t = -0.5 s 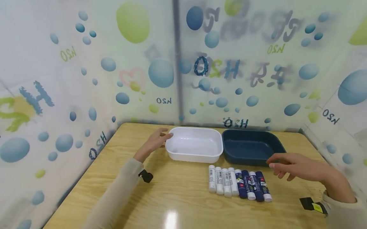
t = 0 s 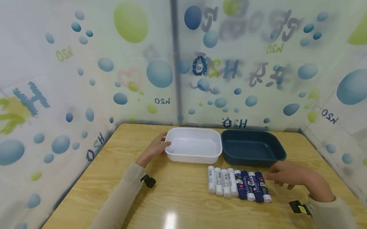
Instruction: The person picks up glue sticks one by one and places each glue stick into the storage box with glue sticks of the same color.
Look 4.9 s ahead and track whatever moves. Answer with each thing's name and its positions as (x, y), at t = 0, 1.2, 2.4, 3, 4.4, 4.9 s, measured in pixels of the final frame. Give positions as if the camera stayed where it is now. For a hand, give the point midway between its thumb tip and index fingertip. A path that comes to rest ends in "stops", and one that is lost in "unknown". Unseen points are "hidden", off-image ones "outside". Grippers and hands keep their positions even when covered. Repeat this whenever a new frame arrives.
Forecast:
dark blue glue stick: (263, 186) (264, 187) (268, 184) (270, 182) (276, 154) (273, 153)
right hand: (262, 178) (259, 183) (260, 181) (261, 177) (271, 152) (270, 150)

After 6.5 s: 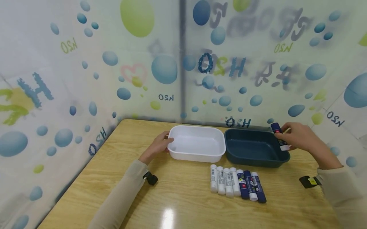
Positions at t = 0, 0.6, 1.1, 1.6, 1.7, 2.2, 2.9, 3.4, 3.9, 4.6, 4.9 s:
dark blue glue stick: (280, 136) (281, 131) (278, 134) (277, 136) (276, 137) (276, 142) (275, 145) (274, 149) (274, 152) stops
right hand: (276, 134) (277, 126) (271, 127) (270, 130) (270, 131) (268, 136) (267, 139) (265, 142) (265, 146) stops

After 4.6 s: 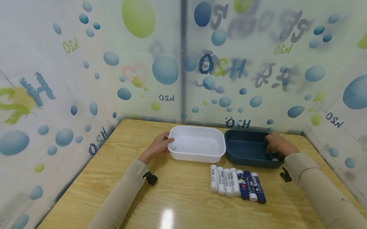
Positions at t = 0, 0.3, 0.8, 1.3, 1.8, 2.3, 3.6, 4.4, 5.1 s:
right hand: (265, 147) (265, 147) (266, 145) (262, 138) (255, 162) (252, 175) (252, 179) (258, 183) (258, 185)

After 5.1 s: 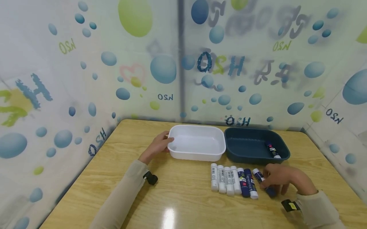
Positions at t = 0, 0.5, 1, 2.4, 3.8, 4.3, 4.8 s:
dark blue glue stick: (264, 183) (262, 178) (261, 173) (269, 140) (270, 128) (269, 133) (266, 139)
right hand: (259, 183) (259, 179) (258, 174) (265, 142) (263, 125) (262, 129) (260, 134)

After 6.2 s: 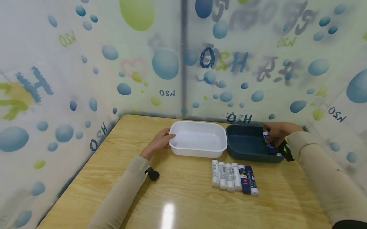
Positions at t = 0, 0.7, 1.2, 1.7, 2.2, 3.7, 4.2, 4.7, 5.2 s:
right hand: (262, 137) (265, 142) (264, 145) (265, 136) (260, 144) (249, 172) stops

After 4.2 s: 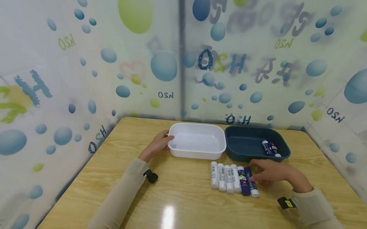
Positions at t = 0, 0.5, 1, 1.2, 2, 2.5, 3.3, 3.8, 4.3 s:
dark blue glue stick: (252, 182) (251, 182) (253, 183) (255, 182) (257, 183) (258, 180) (258, 178) (260, 174) (262, 168)
right hand: (246, 174) (245, 175) (247, 176) (248, 176) (248, 177) (248, 177) (248, 172) (249, 169) (252, 162)

